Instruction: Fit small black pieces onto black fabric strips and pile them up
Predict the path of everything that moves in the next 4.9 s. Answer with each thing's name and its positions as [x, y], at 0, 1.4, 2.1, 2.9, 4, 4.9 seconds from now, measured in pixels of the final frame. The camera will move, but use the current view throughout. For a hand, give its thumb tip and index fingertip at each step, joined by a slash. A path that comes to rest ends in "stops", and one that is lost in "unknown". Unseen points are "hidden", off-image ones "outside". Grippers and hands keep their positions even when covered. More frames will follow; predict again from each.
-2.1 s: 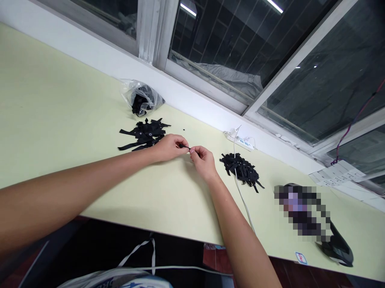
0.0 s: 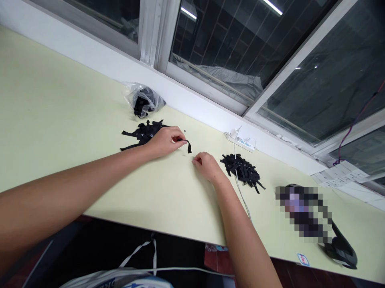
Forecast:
black fabric strip: [188, 145] [191, 158] [193, 156] hidden hidden hidden
left hand: [189, 142]/[185, 143] [190, 154]/[190, 154] [191, 153]/[191, 153] [165, 124]/[173, 124] [158, 147]/[157, 149] [191, 157]/[192, 159]
right hand: [196, 161]/[195, 163] [191, 155]/[191, 153] [191, 153]/[194, 151] [237, 151]/[235, 150] [211, 151]/[209, 153] [195, 156]/[196, 154]

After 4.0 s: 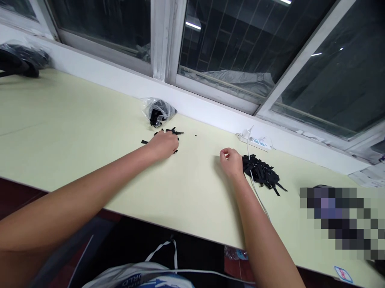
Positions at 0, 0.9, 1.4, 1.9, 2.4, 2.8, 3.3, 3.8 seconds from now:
left hand: [173, 151]/[172, 153] [203, 159]/[204, 161] [203, 154]/[205, 158] [200, 159]/[202, 164] [198, 160]/[203, 164] [199, 160]/[204, 164] [200, 159]/[206, 163] [202, 157]/[207, 161]
right hand: [223, 152]/[221, 154] [206, 157]/[208, 156] [206, 157]/[206, 159] [203, 159]/[202, 160] [203, 161]/[200, 161] [203, 161]/[200, 161] [203, 160]/[200, 161] [205, 157]/[204, 159]

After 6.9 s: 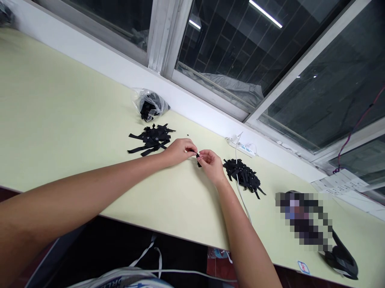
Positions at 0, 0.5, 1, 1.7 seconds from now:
right hand: [198, 158]/[199, 154] [200, 164]/[195, 165] [201, 163]/[200, 165] [205, 166]/[202, 169]

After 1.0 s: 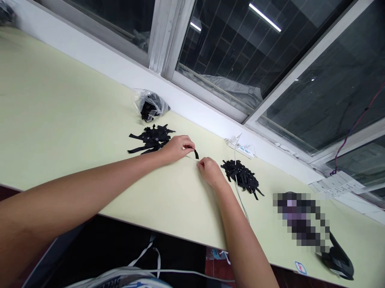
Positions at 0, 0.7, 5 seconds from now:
left hand: [194, 149]/[195, 151] [194, 150]/[195, 151] [196, 161]/[194, 160]

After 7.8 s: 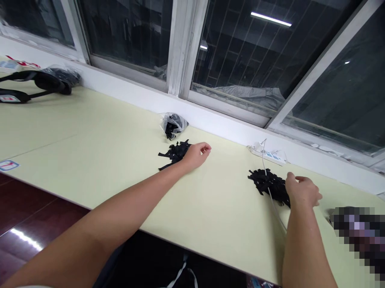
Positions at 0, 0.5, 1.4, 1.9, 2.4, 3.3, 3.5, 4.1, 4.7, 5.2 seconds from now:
black fabric strip: hidden hidden [215, 161] [223, 168] [232, 166] [226, 172] [226, 173] [227, 172] [226, 173] [228, 167]
left hand: [209, 150]/[210, 150] [190, 154]/[190, 153] [219, 156]/[216, 154] [213, 154]/[210, 153] [221, 163]/[221, 163] [217, 171]/[221, 176] [216, 169]/[219, 176] [217, 171]/[217, 174] [212, 161]/[217, 160] [220, 163]/[223, 163]
right hand: [289, 175]/[292, 178] [235, 168]/[233, 169] [218, 168]/[217, 163] [217, 167]/[216, 170] [228, 162]/[227, 164] [220, 170]/[217, 169] [219, 170]/[217, 169] [221, 171]/[219, 170] [222, 171]/[219, 172] [226, 167]/[226, 164]

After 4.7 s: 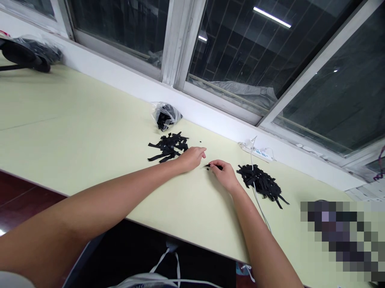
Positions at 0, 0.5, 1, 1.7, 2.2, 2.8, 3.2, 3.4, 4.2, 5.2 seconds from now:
black fabric strip: [215, 166] [218, 161] [218, 163] [219, 163] [219, 161] [219, 161] [214, 158] [213, 157] [212, 157] [203, 148]
left hand: [203, 154]/[208, 154] [210, 157]/[212, 157] [210, 163]/[212, 163] [210, 162]/[210, 162] [209, 160]/[211, 159] [209, 158]/[210, 160] [211, 157]/[210, 158] [212, 158]/[210, 158] [212, 159]/[213, 159] [203, 150]/[203, 149]
right hand: [212, 165]/[209, 165] [215, 161]/[216, 159] [212, 161]/[213, 159] [212, 161]/[213, 158] [212, 161]/[214, 158] [212, 160]/[215, 158] [215, 159]/[216, 158] [214, 159]/[216, 157] [212, 159]/[214, 161] [213, 170]/[206, 169]

